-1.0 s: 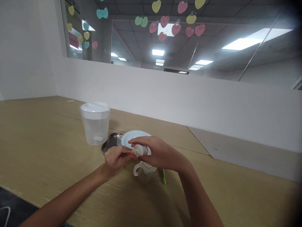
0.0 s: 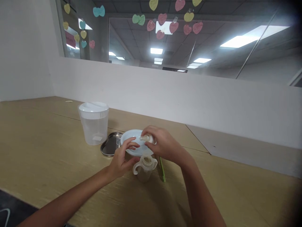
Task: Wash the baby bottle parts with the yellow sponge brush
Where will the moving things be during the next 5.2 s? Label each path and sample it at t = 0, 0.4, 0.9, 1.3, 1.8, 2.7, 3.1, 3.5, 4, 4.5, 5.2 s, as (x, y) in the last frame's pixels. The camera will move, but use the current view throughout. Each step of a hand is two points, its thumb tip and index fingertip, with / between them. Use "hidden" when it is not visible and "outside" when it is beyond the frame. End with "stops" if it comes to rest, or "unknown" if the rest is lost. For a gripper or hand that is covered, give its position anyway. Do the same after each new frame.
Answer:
white bottle collar ring: (148, 141) (149, 149) (147, 158) stops
clear silicone nipple: (146, 137) (150, 141) (148, 152) hidden hidden hidden hidden (147, 153) stops
clear dome bottle cap: (118, 141) (118, 141) (118, 141) (118, 141) (118, 141) (118, 141) (117, 141) (130, 131) (149, 146) (147, 152) (148, 153)
left hand: (139, 158)/(136, 138) (146, 175)/(144, 146) (145, 173)/(143, 148) (143, 172)/(143, 151) (143, 172)/(145, 152) (126, 146)/(122, 130) (119, 142)/(120, 135) (127, 136)/(126, 125) (146, 169)/(139, 141) (145, 170)/(144, 150) (148, 169)/(145, 155)
right hand: (148, 141)/(141, 138) (146, 146)/(147, 143) (152, 155)/(143, 153) (143, 149)/(149, 150) (148, 149)/(145, 148) (140, 159)/(143, 146) (143, 151)/(147, 142) (143, 146)/(142, 129) (150, 154)/(140, 135) (150, 162)/(143, 151) (148, 163)/(141, 149)

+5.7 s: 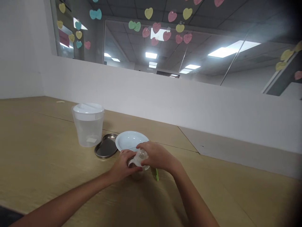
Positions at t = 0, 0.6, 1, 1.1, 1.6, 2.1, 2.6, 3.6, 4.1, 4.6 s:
white bottle collar ring: (141, 158) (141, 158) (141, 158) (141, 158) (141, 158) (142, 156) (146, 140) (151, 132) (132, 144) (129, 146)
clear silicone nipple: (142, 153) (142, 153) (142, 153) (142, 153) (143, 154) (143, 151) (149, 136) (155, 130) (136, 140) (136, 144)
clear dome bottle cap: (142, 154) (141, 146) (140, 147) hidden hidden hidden hidden hidden hidden hidden
thin straw with white weight: hidden hidden hidden hidden hidden hidden (140, 149) (142, 140) hidden hidden
left hand: (142, 169)/(140, 156) (142, 169)/(141, 154) (142, 169)/(141, 153) (142, 169)/(141, 154) (141, 169)/(141, 156) (141, 169)/(141, 155) (139, 166)/(140, 147) (130, 147)/(131, 147) (134, 149)/(134, 137) (131, 151)/(132, 139)
right hand: (144, 162)/(136, 150) (137, 147)/(140, 144) (140, 138)/(141, 147) (138, 143)/(140, 152) (144, 163)/(132, 154) (146, 149)/(141, 149) (152, 134)/(150, 133) (157, 128)/(156, 128) (135, 141)/(134, 138) (135, 146)/(131, 144)

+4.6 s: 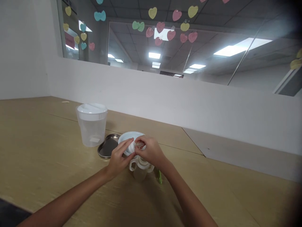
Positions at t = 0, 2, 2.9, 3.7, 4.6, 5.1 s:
clear pitcher with white lid: (92, 125) (97, 122) (111, 122) (118, 122) (100, 121) (98, 124)
left hand: (134, 152)/(135, 140) (84, 106)/(84, 112) (115, 103)/(112, 103) (111, 100)/(114, 102) (85, 103)/(89, 110) (83, 111)/(88, 114)
right hand: (138, 147)/(134, 145) (172, 148)/(172, 143) (169, 151)/(166, 149) stops

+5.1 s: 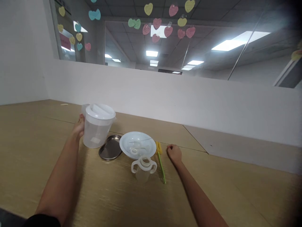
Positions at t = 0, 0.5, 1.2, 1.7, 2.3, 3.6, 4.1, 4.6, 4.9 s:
clear dome bottle cap: hidden hidden hidden hidden hidden hidden hidden (139, 133) (144, 129)
thin straw with white weight: hidden hidden hidden hidden (141, 135) hidden (108, 146) stops
yellow sponge brush with green handle: (161, 161) (161, 161) (170, 147) (157, 150) (157, 150) (153, 150) (156, 152) (157, 150) (156, 149)
left hand: (82, 113)/(87, 116) (71, 111)/(72, 106) (146, 148)/(145, 148) (143, 138)/(143, 139) (145, 134)/(142, 134) (114, 142)/(115, 139) (145, 144)/(141, 141) (139, 133)/(141, 127) (142, 127)/(142, 125)
right hand: (170, 148)/(167, 148) (171, 148)/(168, 146) (171, 154)/(167, 156) (163, 162)/(161, 167) stops

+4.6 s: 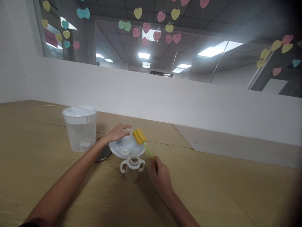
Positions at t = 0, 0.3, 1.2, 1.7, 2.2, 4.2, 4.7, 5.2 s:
clear silicone nipple: hidden hidden hidden hidden hidden (128, 135) (128, 135) (115, 145)
clear dome bottle cap: (128, 132) (132, 128) (122, 126) (105, 141) (105, 146) stops
left hand: (129, 132)/(131, 127) (132, 127)/(132, 124) (123, 127)/(122, 120) (105, 142)/(109, 137) (111, 142)/(117, 131) (128, 131)/(127, 132) (128, 135)/(126, 135) (108, 137)/(112, 136)

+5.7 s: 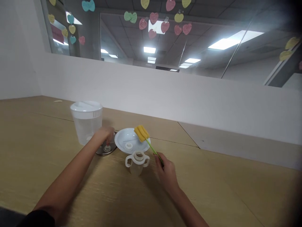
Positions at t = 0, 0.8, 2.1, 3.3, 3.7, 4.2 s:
white bottle collar ring: (129, 146) (130, 141) (134, 118) (109, 146) (108, 148) hidden
yellow sponge brush with green handle: (150, 145) (152, 145) (153, 144) (157, 140) (156, 142) (159, 140)
left hand: (107, 144)/(110, 140) (129, 141)/(130, 139) (134, 123)/(138, 113) (109, 148)/(109, 144) (114, 143)/(116, 138) (133, 167)/(137, 158)
right hand: (156, 155)/(153, 159) (157, 155)/(154, 158) (158, 158)/(154, 158) (160, 154)/(156, 154) (160, 154)/(156, 155) (162, 154)/(158, 153)

